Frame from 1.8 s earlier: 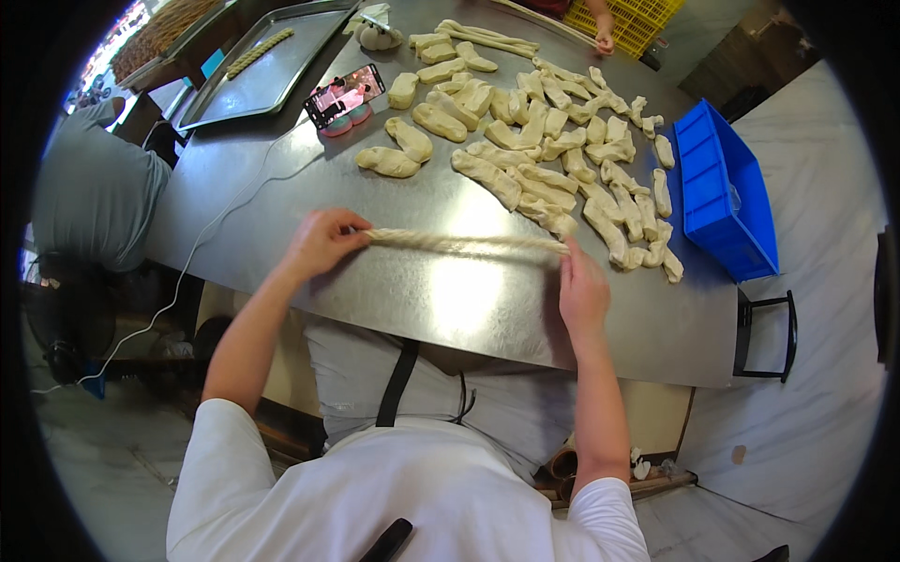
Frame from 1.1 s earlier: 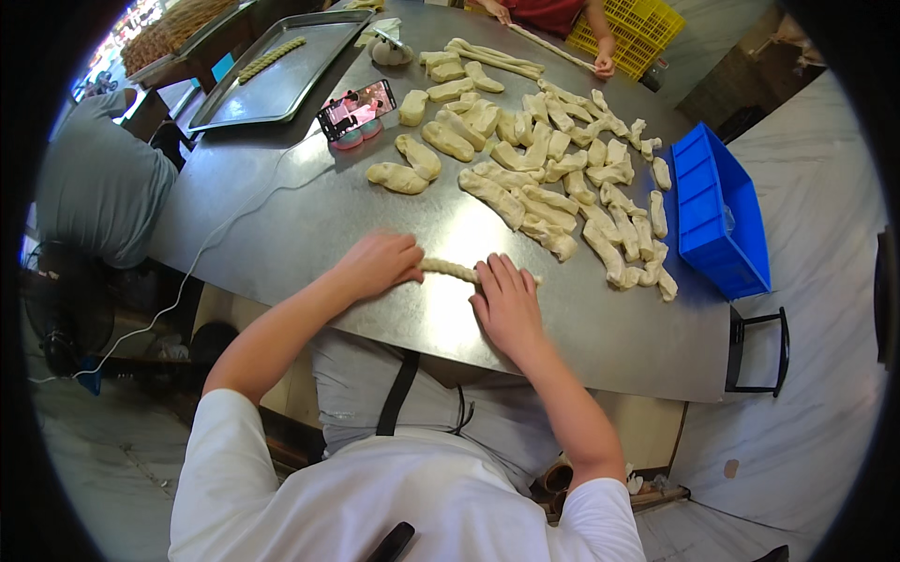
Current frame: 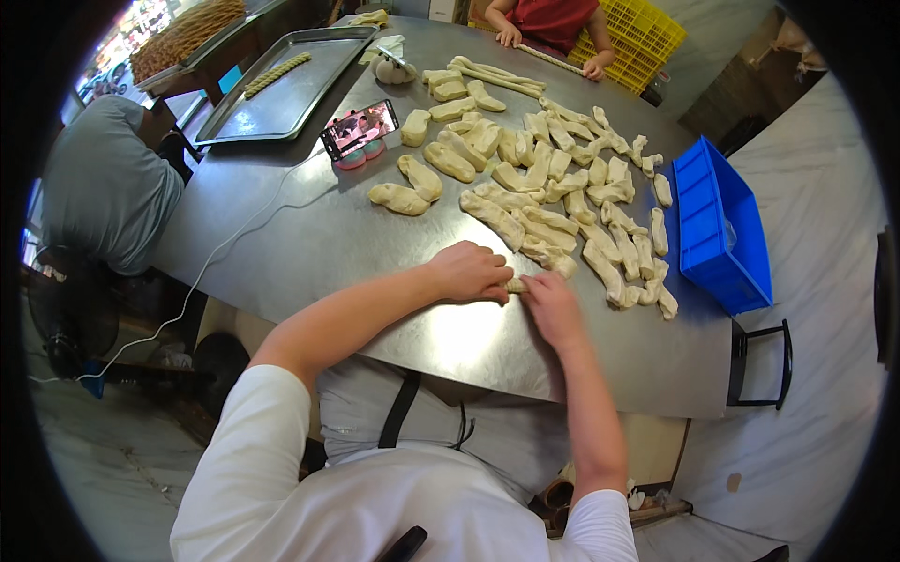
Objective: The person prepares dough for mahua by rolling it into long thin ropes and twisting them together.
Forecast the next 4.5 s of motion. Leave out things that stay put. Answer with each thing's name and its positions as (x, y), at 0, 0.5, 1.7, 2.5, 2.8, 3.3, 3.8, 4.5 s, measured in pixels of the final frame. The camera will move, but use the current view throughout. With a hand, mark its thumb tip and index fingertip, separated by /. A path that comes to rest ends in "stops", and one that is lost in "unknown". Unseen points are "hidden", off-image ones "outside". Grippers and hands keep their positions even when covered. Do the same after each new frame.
short twisted dough rope: (506, 285) (485, 295) hidden hidden hidden hidden hidden hidden
dough piece rolled into a long twisted rope: (494, 216) (494, 216) (490, 217) (489, 319) (497, 334) (493, 333) (495, 315) (497, 310)
left hand: (504, 304)/(494, 279) (464, 309)/(452, 284) (475, 216)/(477, 200) (479, 334)/(487, 304) (464, 336)/(473, 314) (431, 320)/(445, 302) (481, 305)/(477, 268) (393, 273)/(380, 232)
right hand: (521, 295)/(518, 278) (510, 297)/(507, 283) (495, 298)/(496, 290) (490, 331)/(498, 309) (519, 347)/(527, 330) (547, 357)/(550, 336) (517, 315)/(537, 286) (589, 341)/(611, 314)

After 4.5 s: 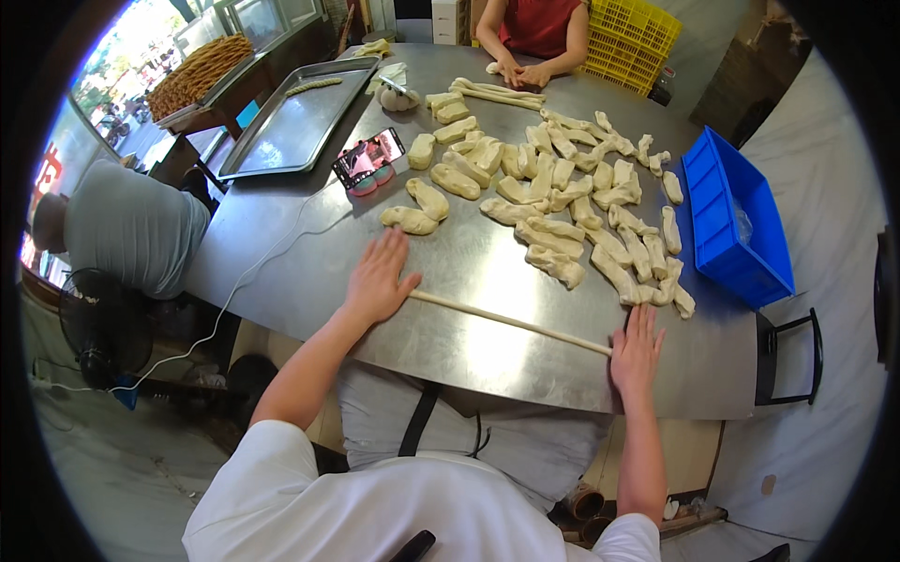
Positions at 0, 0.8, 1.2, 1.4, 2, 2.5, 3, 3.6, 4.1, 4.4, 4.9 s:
dough piece rolled into a long twisted rope: (509, 320) (486, 315) (479, 315) (478, 319) (487, 332) (486, 305) (481, 363) (472, 330) (490, 328) (494, 322) (508, 314)
left hand: (410, 289)/(396, 251) (476, 300)/(482, 265) (433, 304)/(426, 269) (403, 283)/(391, 248) (348, 269)/(334, 236) (342, 287)/(331, 258) (308, 304)/(307, 315) (412, 309)/(421, 279) (381, 290)/(386, 279) (416, 292)/(405, 272) (429, 299)/(426, 267)
right hand: (605, 349)/(627, 320) (506, 310)/(515, 278) (521, 337)/(534, 304) (558, 355)/(570, 320) (634, 368)/(651, 342) (634, 364)/(649, 343) (668, 360)/(665, 364) (538, 353)/(535, 330) (590, 339)/(594, 337) (580, 344)/(581, 328) (586, 331)/(588, 321)

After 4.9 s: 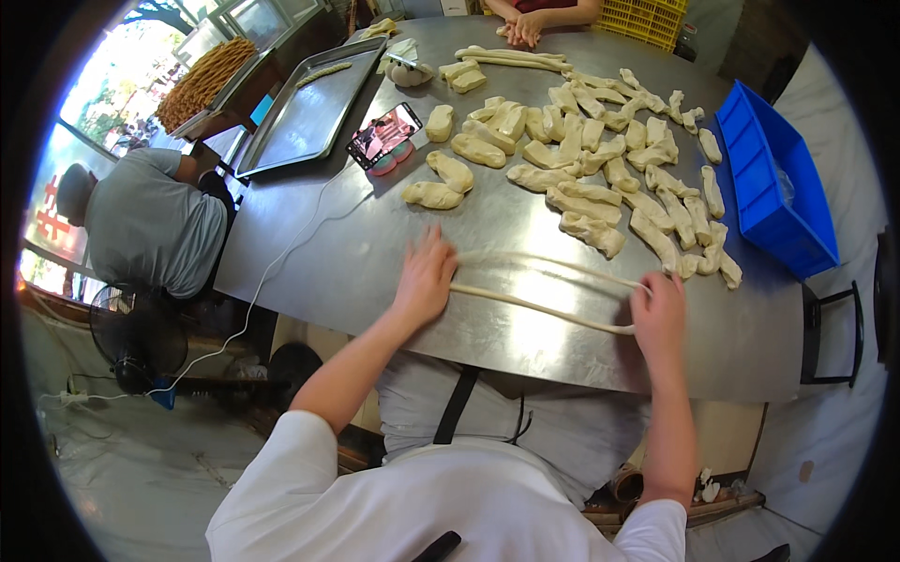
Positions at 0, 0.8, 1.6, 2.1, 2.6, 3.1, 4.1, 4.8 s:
dough piece rolled into a long twisted rope: (541, 288) (545, 283) (542, 278) (533, 324) (535, 292) (539, 281) (557, 268) (558, 275)
left hand: (459, 277)/(454, 244) (471, 278)/(457, 228) (492, 280)/(482, 228) (488, 322)/(483, 267) (510, 288)/(494, 237) (518, 301)/(519, 245) (542, 281)/(538, 229) (559, 294)/(556, 240)
right hand: (628, 304)/(629, 292) (628, 309)/(634, 299) (623, 312)/(630, 294) (627, 344)/(630, 338) (635, 318)/(640, 304) (620, 324)/(626, 308) (621, 298)/(631, 288) (625, 297)/(632, 291)

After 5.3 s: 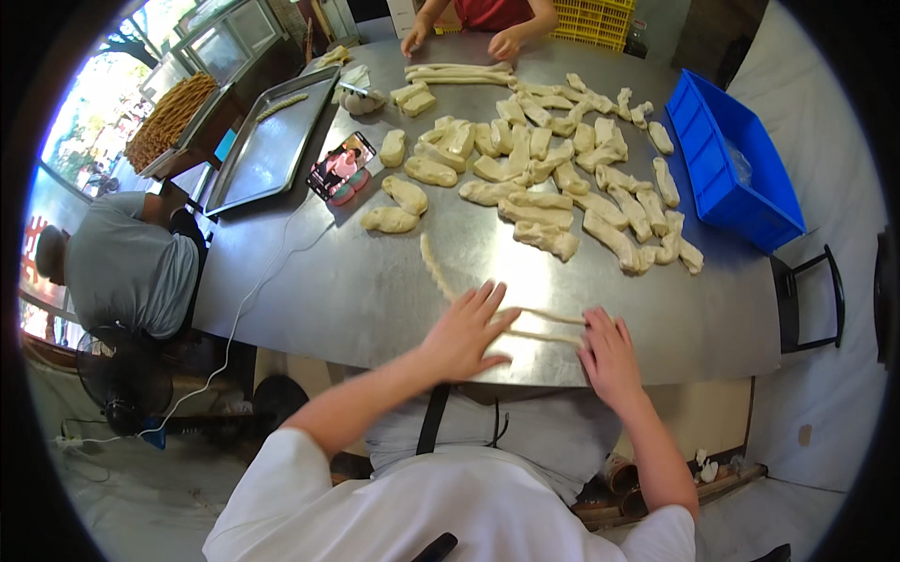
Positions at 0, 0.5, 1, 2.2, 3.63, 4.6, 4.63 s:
dough piece rolled into a long twisted rope: (485, 315) (489, 304) (489, 293) (499, 310) (507, 282) stops
left hand: (514, 349)/(517, 295) (539, 320)/(527, 267) (548, 337)/(549, 284) (575, 355)/(577, 298) (611, 318)/(603, 260) (618, 340)/(624, 282) (615, 338)/(624, 281)
right hand: (586, 331)/(591, 325) (595, 306)/(599, 296) (592, 323)/(598, 312) (603, 329)/(609, 320) (613, 317)/(620, 309) (620, 325)/(625, 310) (617, 323)/(621, 307)

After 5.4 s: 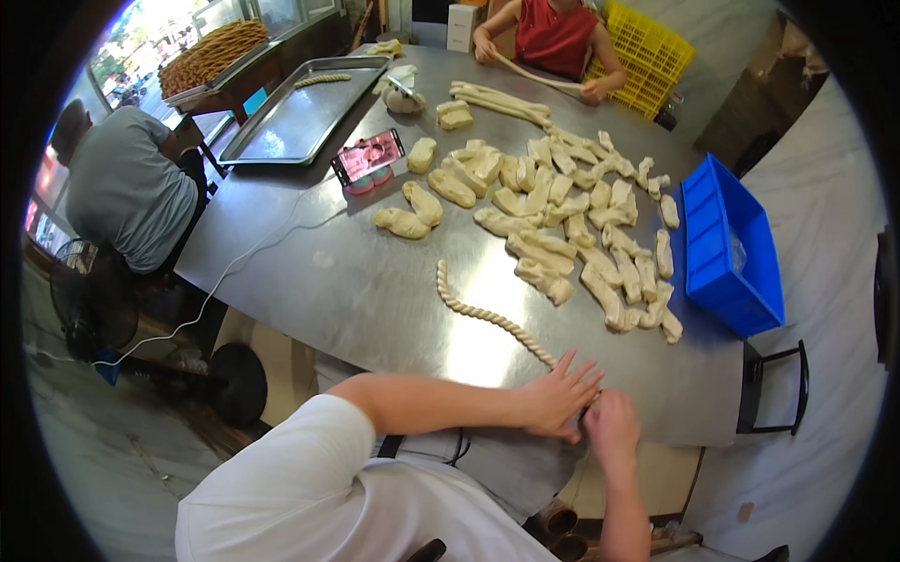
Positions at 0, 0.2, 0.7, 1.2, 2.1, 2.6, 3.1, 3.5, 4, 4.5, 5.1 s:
dough piece rolled into a long twisted rope: (503, 323) (503, 303) (507, 315) (511, 301) (527, 304) (517, 308) (504, 317) (475, 297) (489, 376) (497, 292) (478, 295)
left hand: (572, 439)/(598, 382) (592, 403)/(615, 350) (593, 424)/(617, 370) (594, 410)/(619, 364) (611, 405)/(629, 359) (434, 287)/(446, 273) (386, 269)/(382, 242) (366, 267)/(363, 258) (432, 341)/(438, 332) (365, 288)/(370, 269) (343, 258)/(340, 250)
right hand: (598, 391)/(603, 385) (599, 381)/(605, 370) (607, 395)/(614, 390) (608, 384)/(612, 378) (633, 377)/(636, 367) (595, 408)/(596, 397) (643, 355)/(663, 339) (593, 375)/(589, 365) (570, 430)/(573, 425) (604, 412)/(618, 392) (617, 366)/(620, 357)

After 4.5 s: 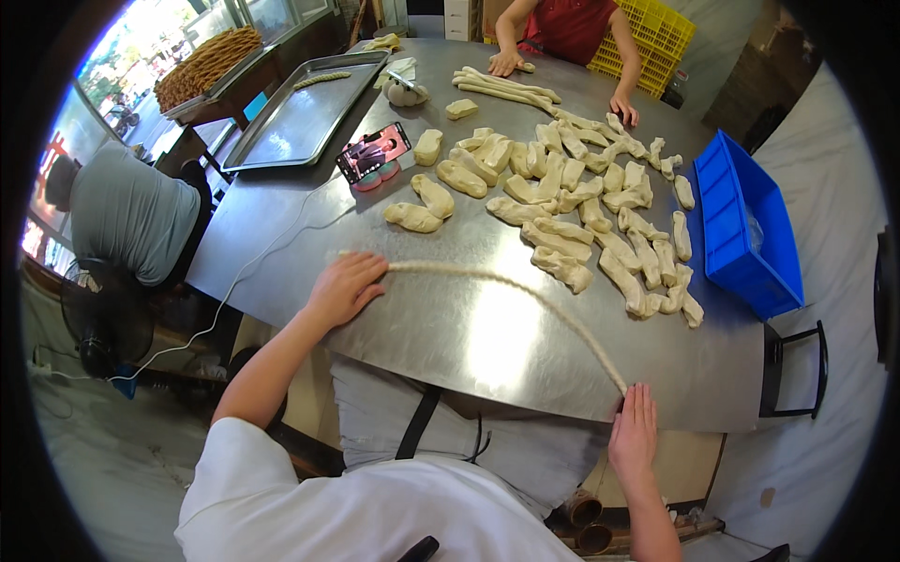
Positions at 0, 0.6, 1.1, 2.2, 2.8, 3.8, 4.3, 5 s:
dough piece rolled into a long twisted rope: (515, 282) (495, 286) (485, 334) (505, 332) (491, 306) (499, 280) (510, 282) (530, 266)
left hand: (379, 285)/(384, 265) (356, 256)/(353, 248) (369, 349)/(374, 333) (341, 252)/(337, 248) (392, 297)/(400, 302) (333, 265)/(325, 248) (265, 279)/(265, 273) (342, 336)/(338, 316)
right hand: (627, 401)/(641, 380) (639, 354)/(642, 344) (598, 450)/(610, 441) (689, 347)/(689, 335) (545, 375)/(551, 371) (681, 343)/(683, 336) (747, 403)/(748, 404) (656, 458)/(663, 452)

